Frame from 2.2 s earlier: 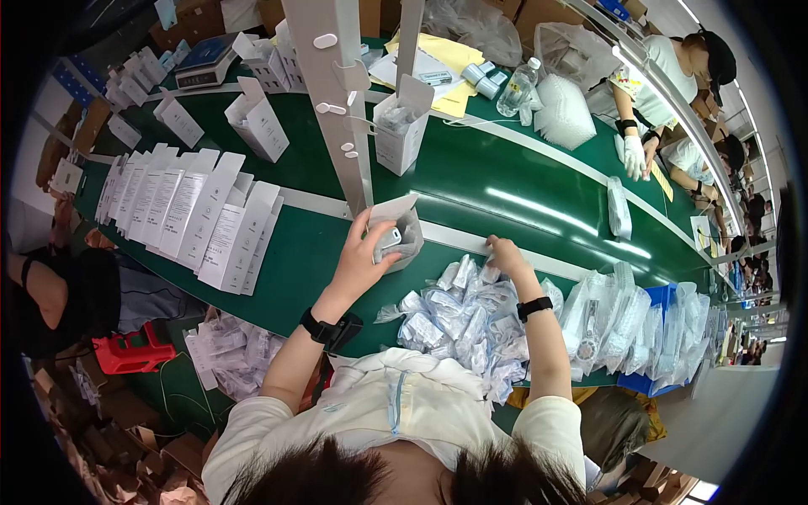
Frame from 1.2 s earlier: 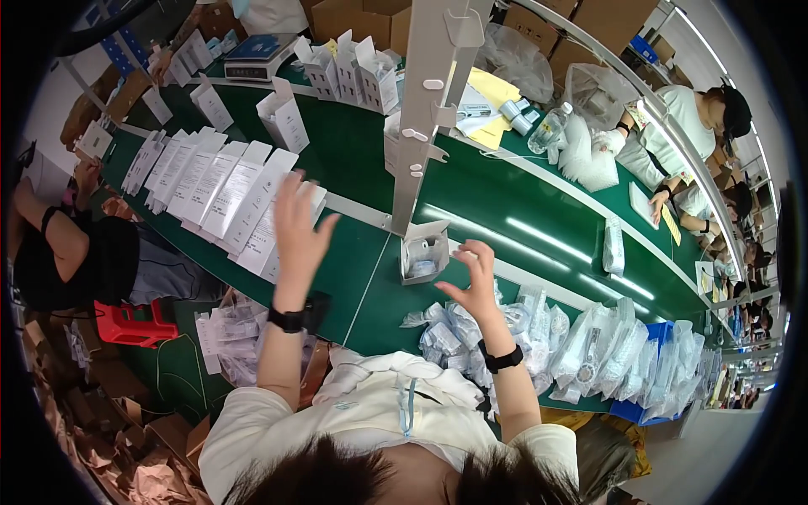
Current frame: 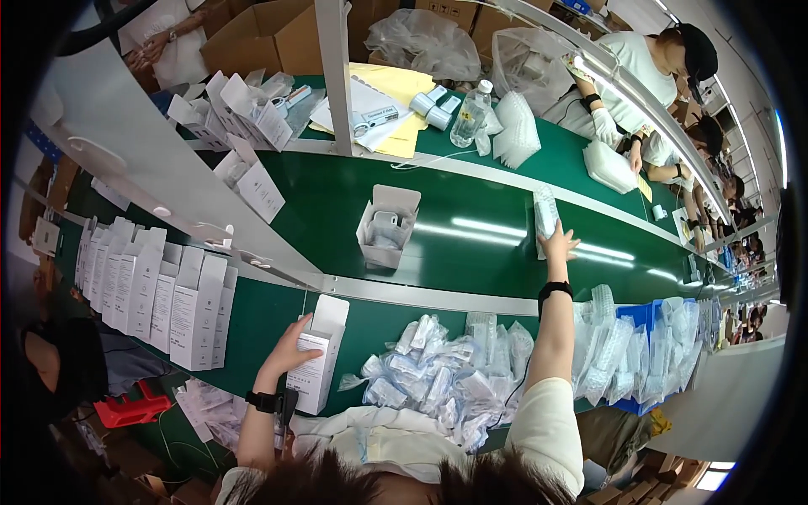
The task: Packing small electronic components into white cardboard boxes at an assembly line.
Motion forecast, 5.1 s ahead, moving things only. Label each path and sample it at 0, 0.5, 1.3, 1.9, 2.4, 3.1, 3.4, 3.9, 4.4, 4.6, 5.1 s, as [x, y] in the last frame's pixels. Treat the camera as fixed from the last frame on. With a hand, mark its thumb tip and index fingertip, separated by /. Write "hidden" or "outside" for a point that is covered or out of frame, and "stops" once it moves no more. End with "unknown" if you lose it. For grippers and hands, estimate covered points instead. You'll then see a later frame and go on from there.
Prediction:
white cardboard box: [318, 353] [325, 349] [328, 332] [320, 351] [314, 355] [328, 321] [456, 222] [410, 222] stops
white cardboard box: [222, 318] [222, 318] [222, 318] [222, 318] [222, 318] [209, 319] [312, 341] [318, 346] [383, 315] [383, 312] [362, 309]
bubble-wrapped handheld fan: [545, 217] [513, 238] [324, 310] [332, 340] hidden hidden hidden hidden hidden hidden hidden
small bagged accessory: hidden hidden hidden [433, 325] [318, 352] hidden hidden hidden hidden hidden hidden
left hand: [319, 353]/[305, 309] [326, 361]/[306, 300] [359, 335]/[322, 309] [327, 353]/[321, 342] [317, 327]/[310, 322] [224, 343]/[194, 304] [320, 371]/[300, 331] [319, 350]/[309, 321] [371, 357]/[356, 300] [371, 351]/[364, 299] [349, 346]/[336, 286]
right hand: [541, 240]/[562, 217] [507, 247]/[524, 212] [347, 321]/[353, 300] [434, 324]/[435, 314] [344, 354]/[337, 351] [339, 335]/[357, 277] [442, 220]/[481, 191] [467, 329]/[482, 312] [484, 339]/[498, 320] [492, 345]/[506, 326] [495, 343]/[517, 333]

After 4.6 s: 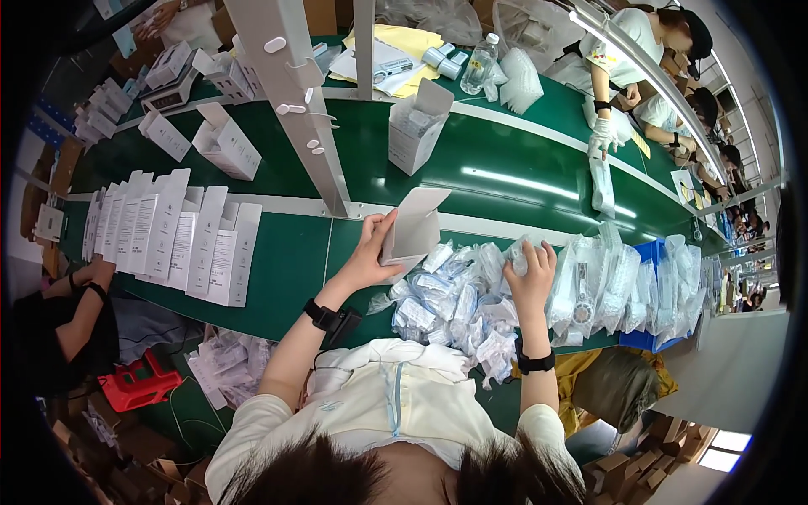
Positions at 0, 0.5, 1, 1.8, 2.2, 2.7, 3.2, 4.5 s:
white cardboard box: [412, 231] [389, 224] [373, 213] [336, 209] [335, 208] [327, 205] [417, 114] [314, 110]
white cardboard box: [234, 256] [234, 256] [234, 256] [234, 256] [234, 256] [292, 264] [331, 274] [376, 213]
bubble-wrapped handheld fan: [523, 256] [526, 258] [450, 200] [341, 217] [341, 217] hidden hidden hidden
bubble-wrapped handheld fan: [602, 186] [602, 186] [602, 186] [602, 186] [602, 186] [602, 186] [602, 186] [411, 166]
small bagged accessory: hidden hidden hidden [424, 254] [417, 192] [337, 212] hidden hidden
left hand: [401, 269]/[398, 210] [381, 263]/[371, 197] [379, 258]/[352, 205] [348, 241]/[330, 205] [335, 218]/[326, 212] [309, 227]/[301, 206] [340, 294]/[355, 265] [385, 233]/[352, 202]
right hand: [515, 262]/[527, 241] [519, 256]/[539, 244] [503, 178]/[516, 151] [423, 252]/[432, 239] [427, 206]/[438, 196] [342, 249]/[326, 215] [409, 150]/[450, 98] [408, 179]/[454, 151]

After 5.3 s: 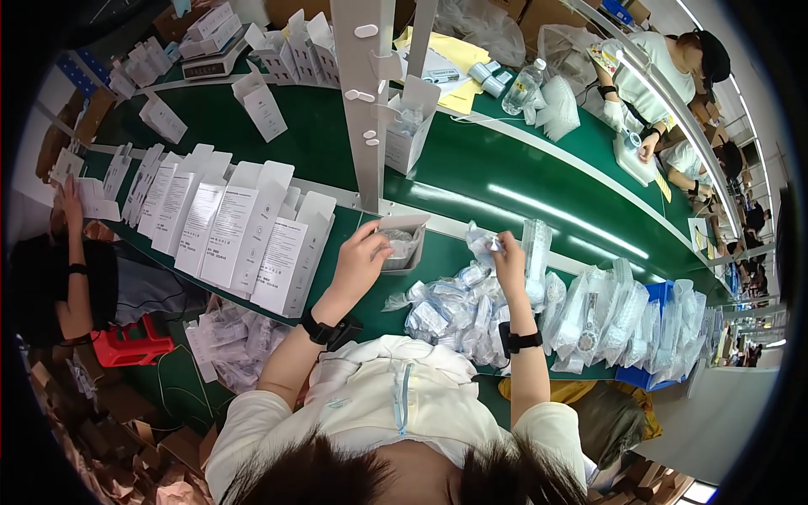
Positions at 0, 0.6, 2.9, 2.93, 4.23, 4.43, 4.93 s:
white cardboard box: [400, 244] [399, 240] [390, 247] [392, 245] [436, 119] stops
white cardboard box: [292, 256] [292, 256] [297, 261] [298, 267] [369, 303] [372, 283] [411, 233]
bubble-wrapped handheld fan: [535, 261] [535, 261] [535, 261] [535, 261] [529, 257] [548, 247] [461, 199]
small bagged accessory: [482, 242] [396, 250] hidden hidden hidden hidden hidden
left hand: [392, 253]/[383, 249] [387, 236]/[380, 230] [306, 281]/[313, 241] [309, 290]/[317, 249] [362, 307]/[362, 260] [365, 300]/[376, 245] [410, 260]/[392, 217]
right hand: [488, 251]/[493, 241] [417, 261]/[415, 249] [398, 266]/[424, 208] [398, 267]/[423, 208] [530, 251]/[550, 233] [558, 231]/[573, 211] [485, 195]/[506, 181]

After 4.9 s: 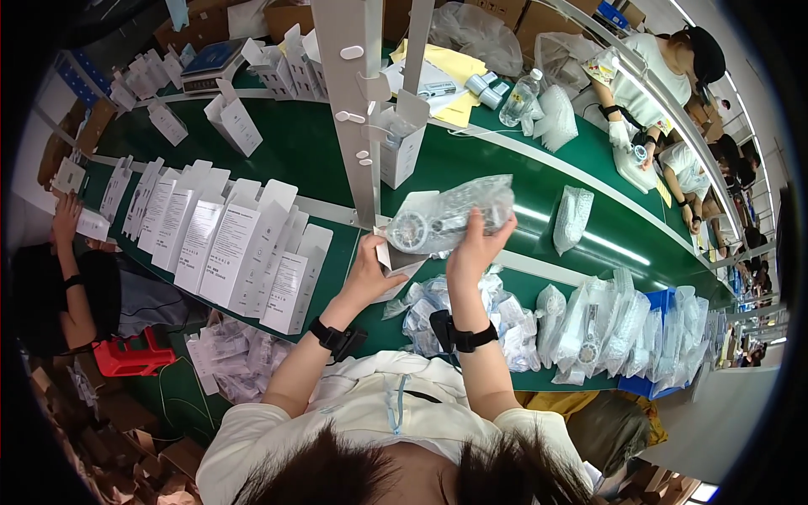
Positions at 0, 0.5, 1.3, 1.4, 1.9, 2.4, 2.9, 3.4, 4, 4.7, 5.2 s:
white cardboard box: [401, 252] [374, 264] [386, 243] [379, 237] [449, 163] [275, 121] stops
white cardboard box: [295, 282] [295, 282] [295, 282] [295, 282] [324, 280] [354, 294] [385, 253] [380, 262] [383, 266] [372, 269] [375, 267]
bubble-wrapped handheld fan: [451, 217] [373, 276] hidden hidden hidden hidden hidden hidden hidden hidden hidden
bubble-wrapped handheld fan: [572, 218] [572, 218] [572, 218] [572, 218] [572, 218] [499, 194] [509, 212] [408, 215] [383, 268] [383, 268] hidden
small bagged accessory: [425, 247] [420, 245] [389, 244] hidden hidden hidden hidden hidden hidden hidden hidden
small bagged accessory: hidden hidden hidden hidden hidden hidden hidden hidden [469, 273] [422, 268] [390, 251]
left hand: [403, 279]/[383, 236] [377, 298]/[352, 260] [377, 244]/[373, 237] [368, 246]/[362, 230] [329, 310]/[345, 275] [352, 288]/[334, 255] [383, 290]/[375, 239] [392, 273]/[360, 235] [384, 300]/[371, 255] [370, 270]/[365, 263] [368, 268]/[368, 261]
right hand: [474, 212]/[495, 197] [430, 245]/[430, 227] [395, 277]/[387, 261] [391, 279]/[378, 253] [433, 204]/[468, 164] [491, 188]/[513, 169] [531, 198]/[533, 179] [431, 233]/[457, 194] [468, 259]/[471, 240] [426, 277]/[429, 267] [385, 287]/[379, 272]

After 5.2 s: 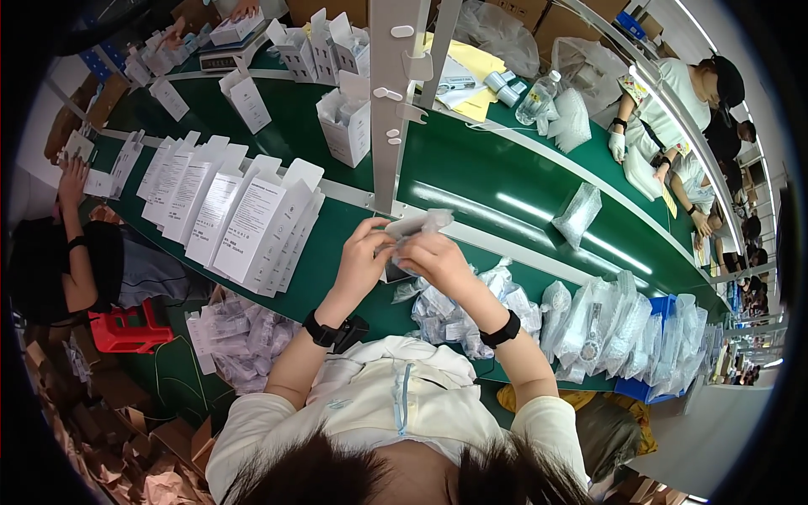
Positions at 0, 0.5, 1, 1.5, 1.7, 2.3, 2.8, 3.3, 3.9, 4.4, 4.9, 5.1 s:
white cardboard box: [404, 246] [396, 248] [396, 242] [515, 137] [509, 134] [509, 127] [490, 126] [281, 93] stops
white cardboard box: [263, 225] [263, 225] [266, 225] [309, 273] [315, 278] [387, 269] [386, 274] [373, 249] [426, 224] [422, 234] [406, 237] [406, 241]
bubble-wrapped handheld fan: [577, 215] [577, 215] [577, 215] [577, 215] [577, 215] [577, 215] [577, 215] [488, 151] [542, 177] [451, 202] [405, 245] [405, 245]
small bagged accessory: [414, 235] [397, 251] hidden hidden hidden hidden hidden hidden hidden hidden hidden hidden
left hand: [390, 251]/[391, 243] [383, 251]/[382, 242] [266, 241]/[276, 199] [327, 289]/[338, 259] [341, 298]/[340, 258] [396, 285]/[380, 258] [392, 290]/[383, 260] [376, 264]/[362, 229] [426, 259]/[408, 222] [430, 261]/[405, 224] [406, 261]/[395, 235] [399, 247]/[391, 239]
right hand: [406, 270]/[401, 254] [397, 281]/[390, 270] [400, 280]/[416, 217] [486, 170]/[518, 145] [505, 163]/[528, 145] [508, 145]/[528, 137] [474, 176]/[497, 154] [484, 160]/[510, 144] [550, 191]/[583, 186] [445, 223]/[474, 197] [461, 284]/[461, 270] [473, 269]/[476, 259]

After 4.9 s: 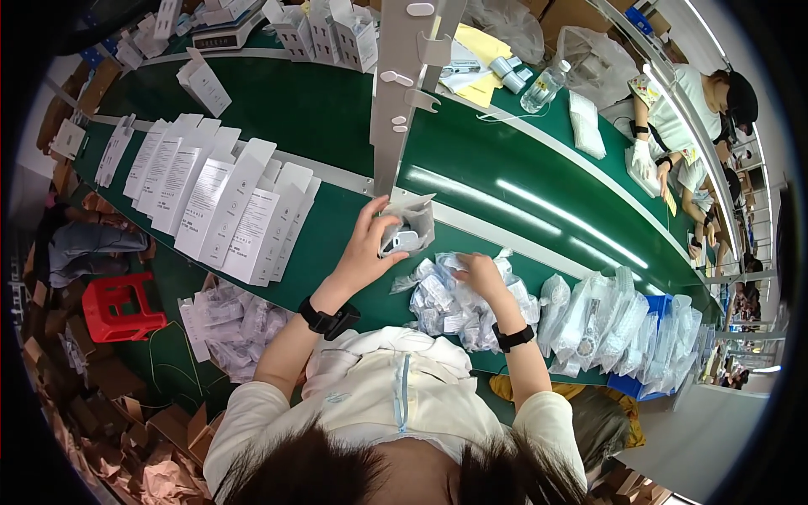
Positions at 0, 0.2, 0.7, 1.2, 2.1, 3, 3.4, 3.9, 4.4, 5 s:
white cardboard box: [407, 227] [406, 232] [405, 219] [404, 224] [475, 128] stops
white cardboard box: [264, 226] [264, 226] [264, 226] [264, 226] [254, 239] [404, 266] [434, 222] [437, 222] [419, 228] [406, 229]
bubble-wrapped handheld fan: hidden hidden hidden hidden hidden hidden [535, 203] [521, 229] [445, 221] [414, 232]
small bagged accessory: [452, 265] [463, 262] [405, 224] hidden hidden hidden hidden hidden hidden hidden
left hand: [404, 250]/[394, 224] [398, 236]/[390, 227] [397, 220]/[389, 215] [308, 228]/[296, 183] [268, 253]/[266, 206] [406, 270]/[405, 223] [417, 253]/[417, 200] [420, 259]/[430, 210] [426, 256]/[404, 209] [418, 259]/[394, 210]
right hand: [459, 273]/[460, 259] [473, 259]/[476, 249] [411, 243]/[417, 232] [398, 256]/[427, 198] [527, 214]/[560, 197] [531, 281]/[546, 259] [535, 236]/[544, 212] [524, 258]/[533, 221] [485, 240]/[484, 220] [427, 227]/[423, 215]

